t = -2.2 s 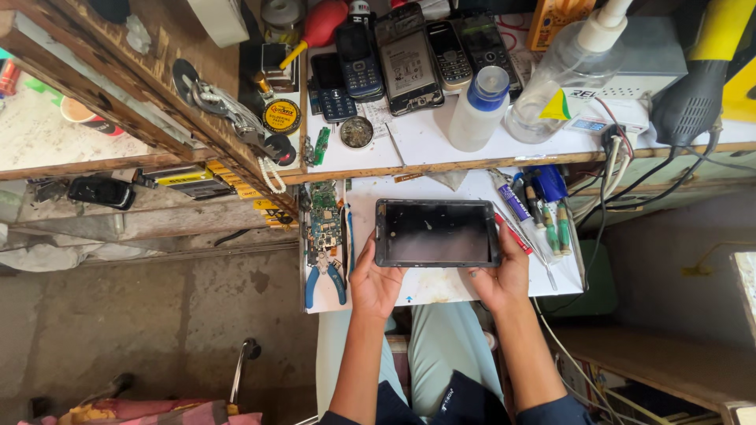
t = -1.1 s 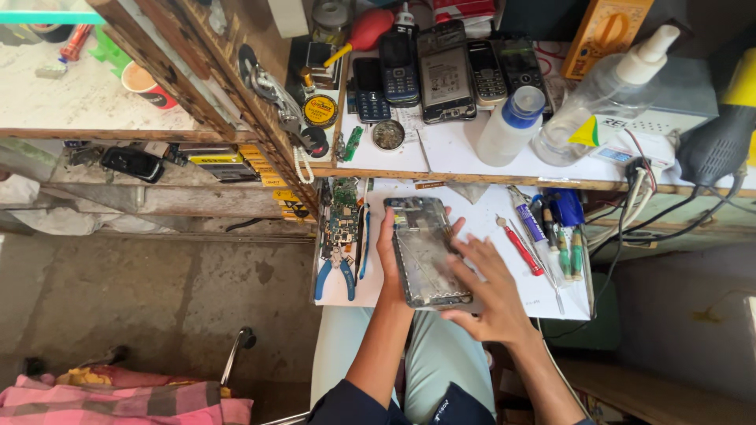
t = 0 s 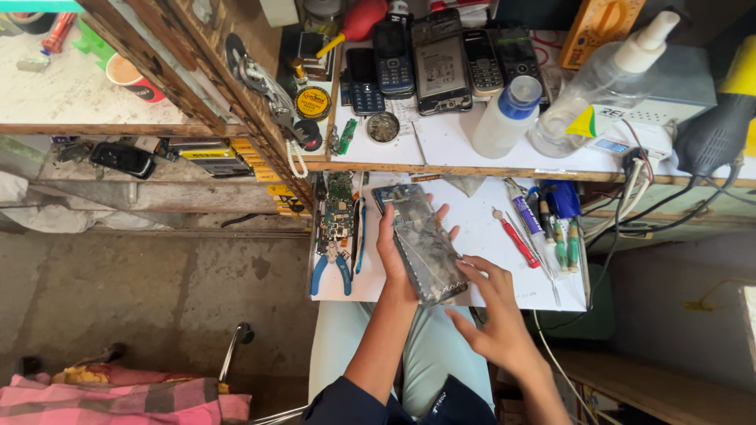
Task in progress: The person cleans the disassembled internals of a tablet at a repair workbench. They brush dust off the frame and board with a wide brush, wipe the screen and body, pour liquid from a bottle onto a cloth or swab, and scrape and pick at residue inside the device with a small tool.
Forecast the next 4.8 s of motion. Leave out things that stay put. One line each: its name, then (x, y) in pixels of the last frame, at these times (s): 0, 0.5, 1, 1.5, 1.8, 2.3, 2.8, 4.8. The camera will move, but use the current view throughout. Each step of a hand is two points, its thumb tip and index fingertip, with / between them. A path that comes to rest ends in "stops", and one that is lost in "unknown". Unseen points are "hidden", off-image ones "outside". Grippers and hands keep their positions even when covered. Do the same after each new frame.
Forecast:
black tablet with open back: (423, 244) (419, 197) (397, 172) (385, 193) (381, 207) (399, 221) (425, 238) (437, 265)
left hand: (385, 207)/(419, 193) (357, 182)/(364, 178) (345, 177)/(352, 170) (337, 204)/(341, 200) (336, 223)/(342, 219) (359, 232)/(348, 228) (402, 245)/(387, 257) (405, 263)/(399, 254)
right hand: (455, 314)/(463, 266) (452, 228)/(456, 229) (435, 188)/(423, 193) (424, 196)/(426, 221) (441, 211)/(448, 234) (448, 231)/(451, 247) (468, 250)/(471, 265) outside/(717, 421)

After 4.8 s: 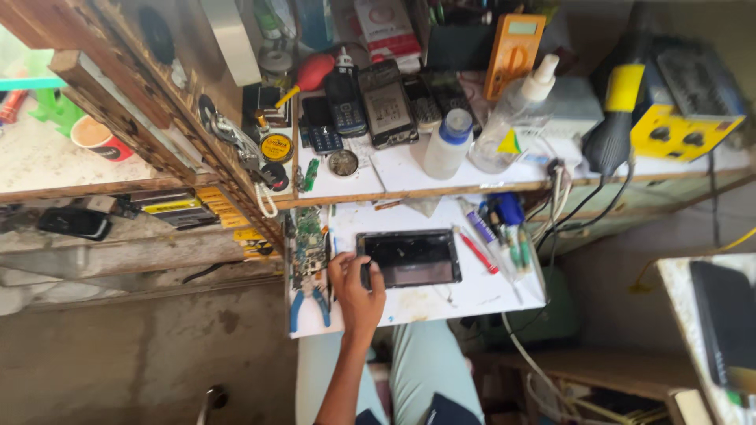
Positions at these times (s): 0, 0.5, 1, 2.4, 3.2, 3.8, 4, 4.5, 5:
black tablet with open back: (409, 257) (409, 257) (409, 257) (396, 278) (390, 279) (390, 276) (390, 275) (386, 275) (378, 276)
wide black brush with yellow bristles: hidden (508, 264) (519, 258) (484, 267) (430, 298) (420, 298) (373, 304) (457, 301) (429, 273)
left hand: (374, 266)/(368, 258) (362, 270)/(355, 253) (345, 288)/(343, 274) (360, 321)/(341, 245) (353, 323)/(337, 241) (353, 325)/(333, 247) (353, 324)/(332, 247) (346, 325)/(328, 249) (341, 326)/(323, 249)
right hand: (692, 368)/(680, 364) (510, 273)/(507, 255) (548, 246)/(528, 259) (480, 266)/(483, 264) (426, 293)/(429, 310) (415, 296)/(421, 301) (372, 301)/(373, 315) (437, 290)/(438, 294) (425, 268)/(421, 282)

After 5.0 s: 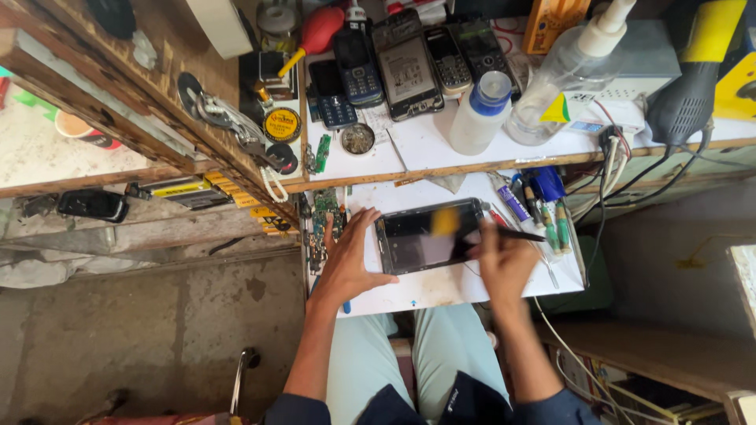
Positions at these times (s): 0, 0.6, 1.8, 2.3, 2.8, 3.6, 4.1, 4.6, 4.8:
wide black brush with yellow bristles: (484, 229) (449, 220) (425, 219) (421, 231) (420, 238) (421, 222) (483, 201) (467, 209) (522, 196)
left hand: (396, 285)/(374, 210) (394, 284)/(369, 208) (393, 286)/(367, 210) (393, 290)/(365, 213) (392, 289)/(360, 207) stops
right hand: (480, 224)/(475, 239) (451, 212)/(447, 226) (426, 214)/(428, 243) (423, 223)/(430, 247) (421, 236)/(423, 248) (417, 225)/(416, 222) (480, 214)/(477, 203) (468, 210)/(465, 207) (510, 192)/(515, 210)

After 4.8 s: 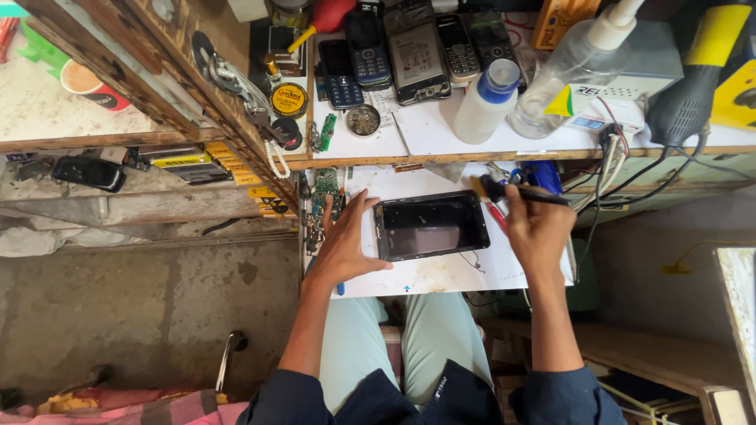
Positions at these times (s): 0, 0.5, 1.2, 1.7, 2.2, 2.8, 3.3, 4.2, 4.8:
black tablet with open back: (431, 226) (429, 222) (429, 220) (429, 218) (429, 217) (427, 216) (428, 217) (403, 204) (409, 225)
wide black brush with yellow bristles: (520, 194) (530, 209) (492, 229) (415, 230) (472, 222) (497, 193) (533, 217) (559, 227) (477, 223)
left hand: (390, 271)/(361, 188) (389, 268)/(361, 186) (389, 264)/(362, 183) (385, 260)/(362, 182) (391, 262)/(363, 182) (389, 261)/(363, 180) (388, 260)/(373, 185) (363, 211)/(363, 233) (364, 221)/(371, 237)
right hand: (508, 189)/(512, 207) (520, 200)/(534, 226) (487, 230)/(511, 247) (407, 232)/(409, 235) (462, 218)/(458, 211) (482, 191)/(479, 201) (541, 213)/(521, 227) (590, 230)/(562, 242) (496, 215)/(485, 239)

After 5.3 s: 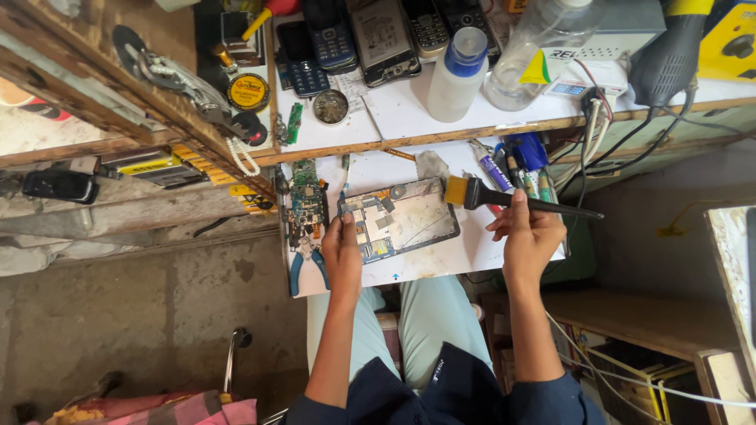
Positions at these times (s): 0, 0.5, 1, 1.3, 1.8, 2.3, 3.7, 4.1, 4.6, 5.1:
black tablet with open back: (399, 220) (402, 227) (400, 231) (389, 216) (415, 229) (415, 228) (412, 225) (409, 223) (406, 221) (403, 220)
wide black brush with yellow bristles: (515, 202) (469, 190) (504, 173) (501, 191) (493, 228) (499, 198) (411, 224) (431, 226) (409, 230) (430, 220)
left hand: (347, 218)/(359, 223) (348, 226)/(364, 227) (346, 230)/(361, 237) (336, 226)/(351, 225) (361, 230)/(372, 226) (363, 226)/(377, 222) (365, 221)/(372, 220) (359, 220)/(369, 213) (350, 221)/(360, 211) (349, 220)/(363, 212)
right hand: (515, 191)/(499, 213) (475, 178)/(468, 204) (490, 170)/(491, 164) (489, 186)/(491, 179) (498, 221)/(484, 240) (484, 191)/(477, 209) (416, 227)/(417, 223) (419, 231)/(423, 233) (409, 222)/(414, 242) (433, 214)/(430, 235)

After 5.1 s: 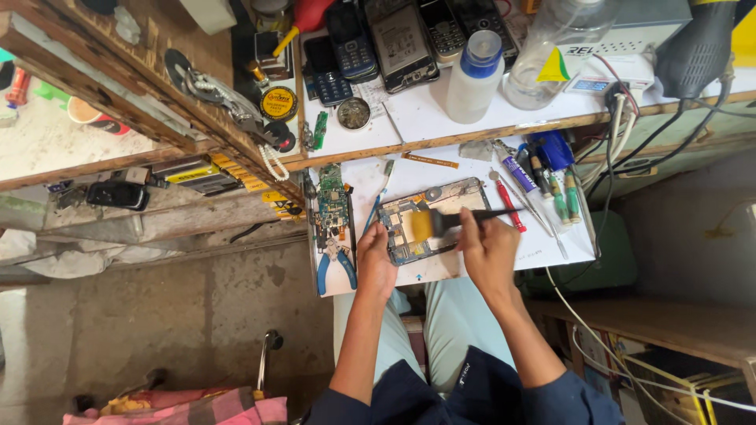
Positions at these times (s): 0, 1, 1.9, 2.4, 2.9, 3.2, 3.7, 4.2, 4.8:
wide black brush with yellow bristles: (463, 218) (507, 230) (473, 212) (483, 200) (530, 187) (480, 210) (468, 201) (473, 228) (478, 236)
right hand: (465, 212)/(463, 234) (508, 232)/(507, 233) (477, 208)/(471, 223) (475, 198)/(475, 200) (523, 184)/(516, 189) (481, 207)/(475, 215) (464, 202)/(462, 201) (467, 222)/(491, 245) (474, 233)/(482, 253)

